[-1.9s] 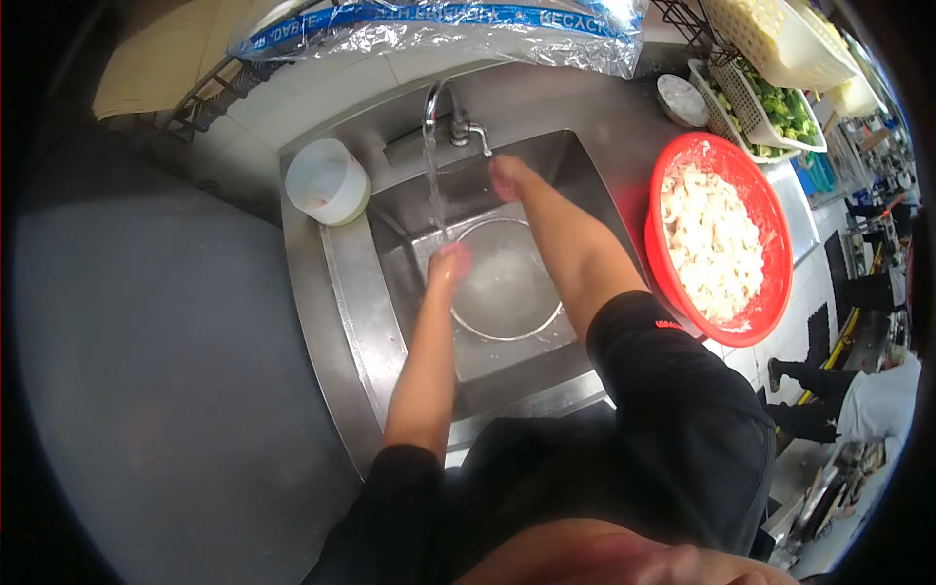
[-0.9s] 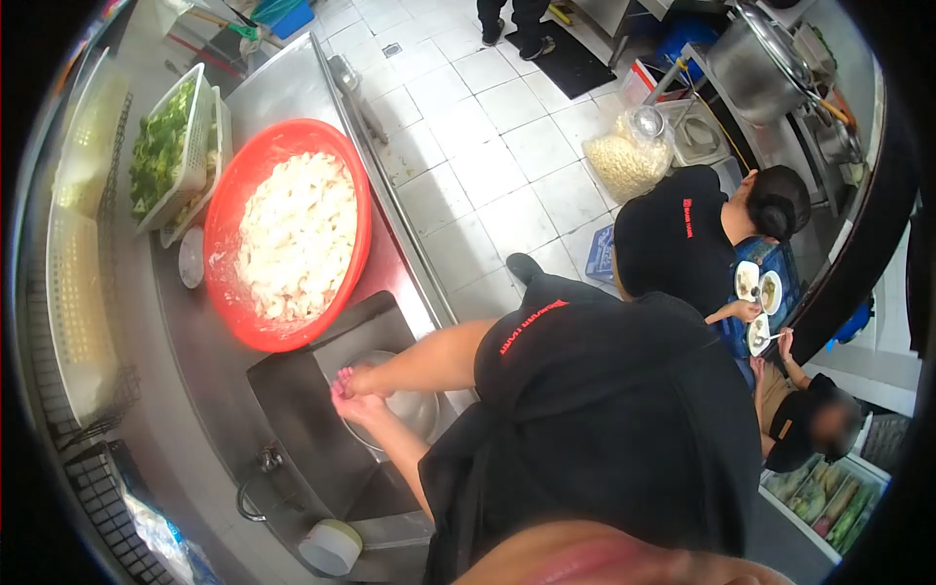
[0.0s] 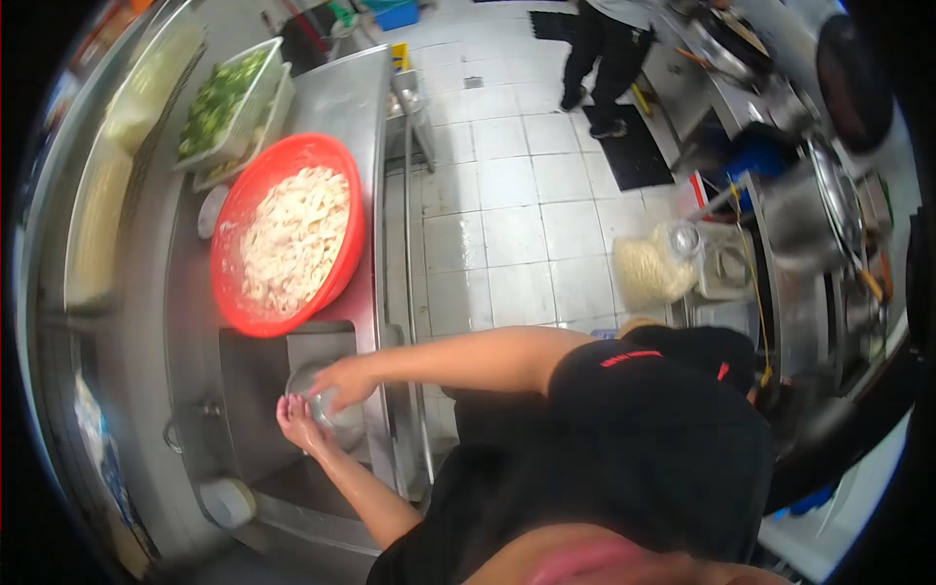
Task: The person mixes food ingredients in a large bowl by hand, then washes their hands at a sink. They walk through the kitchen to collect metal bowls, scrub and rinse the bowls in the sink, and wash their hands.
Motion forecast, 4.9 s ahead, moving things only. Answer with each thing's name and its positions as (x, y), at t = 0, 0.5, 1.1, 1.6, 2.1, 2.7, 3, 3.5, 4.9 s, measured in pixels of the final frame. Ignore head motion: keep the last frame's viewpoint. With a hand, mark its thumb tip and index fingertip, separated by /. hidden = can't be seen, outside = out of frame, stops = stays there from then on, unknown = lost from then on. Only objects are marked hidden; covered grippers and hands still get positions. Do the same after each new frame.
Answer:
left hand: (292, 399)/(285, 396) (276, 403)/(266, 406) (252, 302)/(203, 311) outside outside outside outside outside outside
right hand: (336, 419)/(311, 398) (434, 312)/(415, 297) (578, 191)/(559, 181) (524, 111)/(523, 108) (552, 1)/(539, 18) outside outside outside outside

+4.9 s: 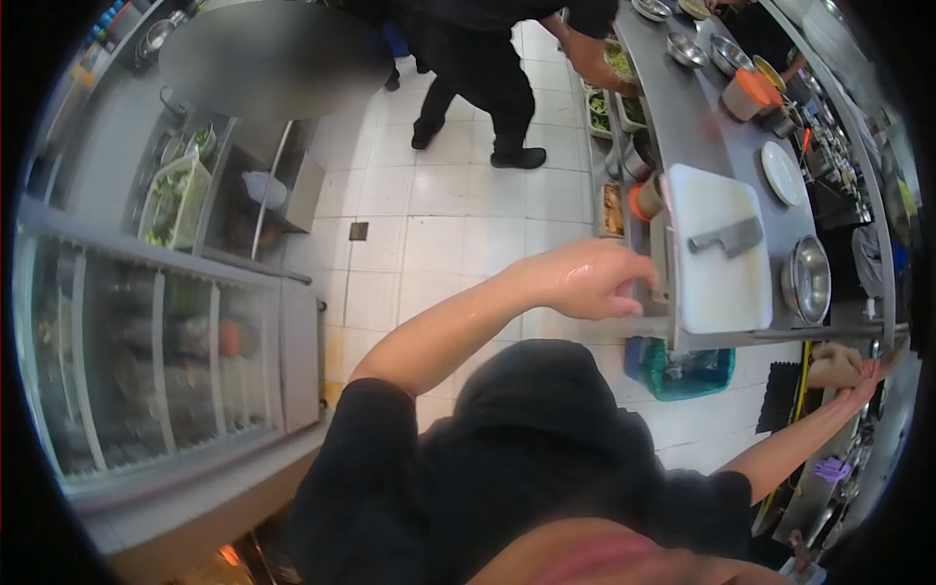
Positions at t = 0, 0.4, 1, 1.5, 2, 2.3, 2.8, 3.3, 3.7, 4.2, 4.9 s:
left hand: (626, 306)/(637, 284) (358, 172)/(354, 174) (329, 157)/(329, 165) (358, 8)/(366, 9) (290, 150)/(293, 153) (311, 66)/(312, 68) (282, 205)/(286, 211) (305, 96)/(306, 102) (336, 93)/(335, 97) (321, 119)/(317, 125) (414, 50)/(409, 55)
right hand: (871, 368)/(866, 359) (820, 275)/(820, 289) (576, 154)/(571, 160) (389, 36)/(401, 42) (420, 92)/(430, 102) (390, 60)/(394, 66) (347, 64)/(350, 70) (326, 71)/(337, 74) (329, 123)/(331, 134) (371, 199)/(378, 212) (490, 36)/(500, 43)

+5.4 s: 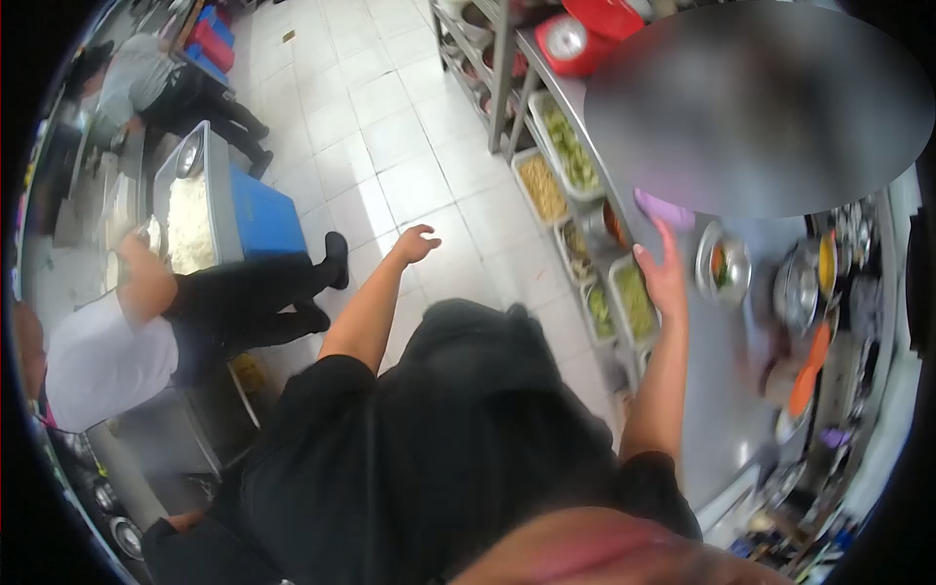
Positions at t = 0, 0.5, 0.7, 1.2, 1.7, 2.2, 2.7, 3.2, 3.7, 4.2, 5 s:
brown towel: hidden hidden hidden hidden hidden (792, 518) (792, 518) (803, 528) (801, 546) hidden hidden
left hand: (435, 239)/(428, 233) (458, 98)/(453, 102) (484, 139)/(487, 146) (540, 247)/(539, 245) (613, 422)/(610, 406) outside/(756, 577) (773, 568)/(774, 558) (776, 563)/(776, 559) (802, 552)/(798, 555) (835, 503)/(839, 501) (770, 566)/(767, 567)
right hand: (637, 254)/(651, 226) (628, 141)/(648, 139) (596, 98)/(613, 96) (388, 303)/(388, 307) (508, 473)/(507, 470) (490, 552)/(484, 545) outside/(698, 582) (783, 550)/(791, 541) (794, 554)/(798, 550) (771, 545)/(768, 545) (745, 564)/(742, 563)

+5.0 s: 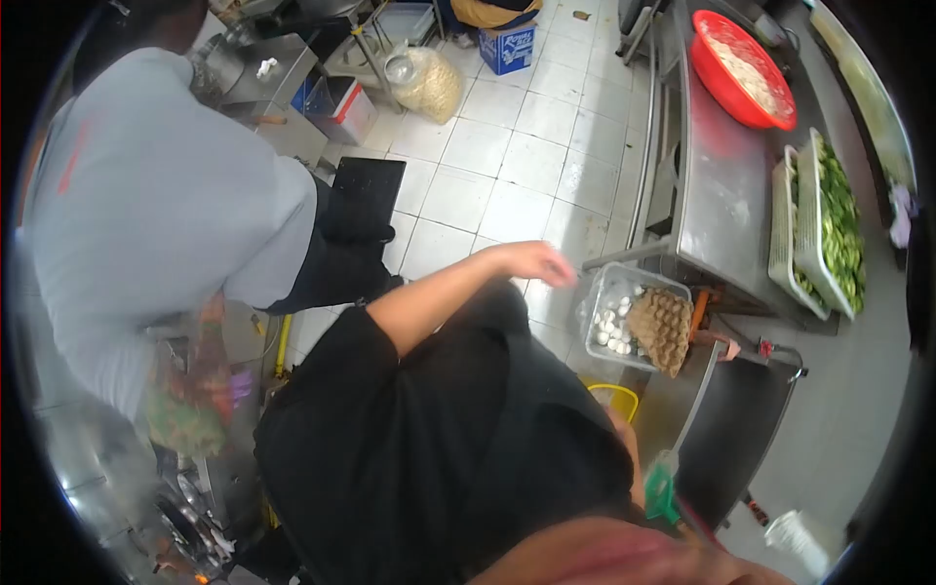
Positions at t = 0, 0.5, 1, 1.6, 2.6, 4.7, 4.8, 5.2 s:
left hand: (559, 292)/(569, 290) (579, 63)/(601, 110) outside/(565, 19) (681, 144)/(658, 163) outside/(637, 17) unknown
right hand: (596, 408)/(596, 400) (588, 290)/(599, 288) (519, 357)/(522, 363) (514, 356)/(523, 364) (568, 323)/(579, 331) unknown

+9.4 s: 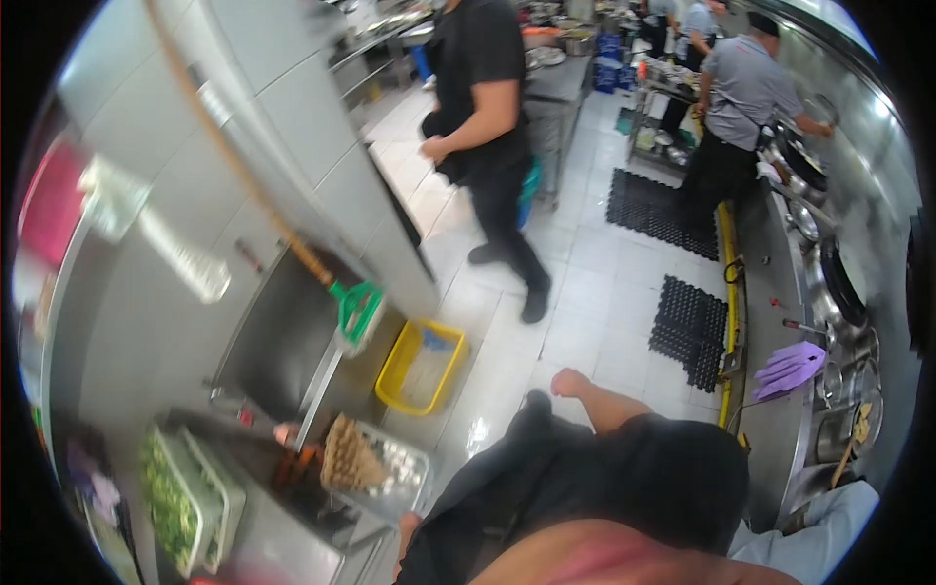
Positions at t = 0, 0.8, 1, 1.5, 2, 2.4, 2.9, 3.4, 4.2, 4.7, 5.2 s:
brown towel: hidden (512, 40) (512, 40) (507, 24) (476, 37) (448, 21) (447, 19) (440, 10) hidden hidden hidden
left hand: (423, 511)/(422, 512) (447, 349)/(445, 357) (456, 271)/(453, 280) (511, 46)/(508, 46) (394, 169)/(392, 173) (356, 140)/(356, 143) (396, 106)/(395, 109) (410, 96)/(407, 99) (461, 48)/(462, 51) (458, 36)/(460, 39) (465, 31)/(466, 34)
right hand: (556, 395)/(556, 392) (577, 279)/(584, 284) (594, 231)/(596, 237) (558, 119)/(560, 122) (469, 44)/(474, 41) (451, 15)/(452, 17) (451, 12)/(461, 14) (452, 21)/(454, 22) (470, 32)/(473, 33) (497, 9)/(500, 7) (501, 0)/(503, 2)

